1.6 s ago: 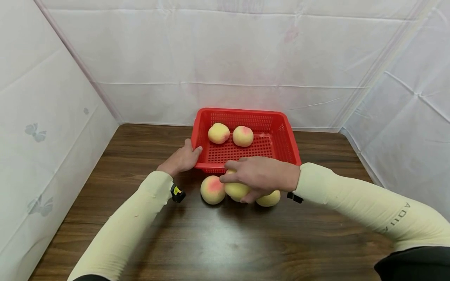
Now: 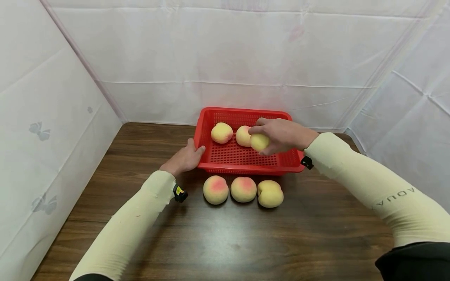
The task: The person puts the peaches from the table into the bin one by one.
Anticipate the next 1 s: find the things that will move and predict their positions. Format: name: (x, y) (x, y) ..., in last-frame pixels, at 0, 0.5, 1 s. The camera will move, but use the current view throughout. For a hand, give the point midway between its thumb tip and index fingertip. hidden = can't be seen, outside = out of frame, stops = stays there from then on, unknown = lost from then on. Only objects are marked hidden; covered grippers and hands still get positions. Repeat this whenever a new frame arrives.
yellow peach: (260, 140) (266, 133) (269, 128)
right hand: (250, 146) (256, 138) (260, 132)

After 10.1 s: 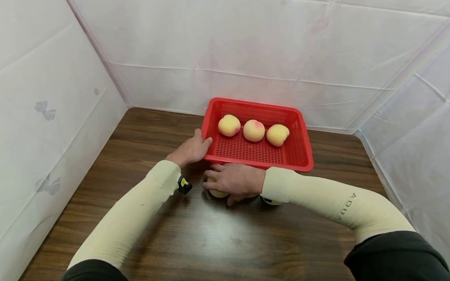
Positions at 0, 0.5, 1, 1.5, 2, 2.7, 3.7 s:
yellow peach with pink blush: (219, 185) (219, 185) (219, 188) (219, 190) (219, 188) (219, 185) (220, 171)
right hand: (210, 196) (210, 195) (210, 199) (211, 200) (211, 200) (211, 197) (212, 183)

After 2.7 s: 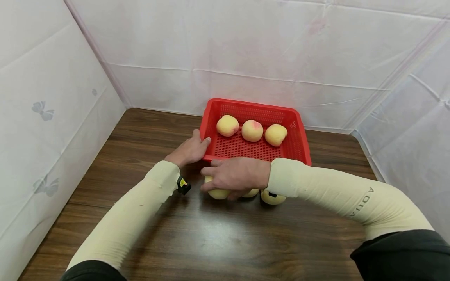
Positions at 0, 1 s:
yellow peach with pink blush: (218, 185) (219, 171)
right hand: (210, 196) (211, 183)

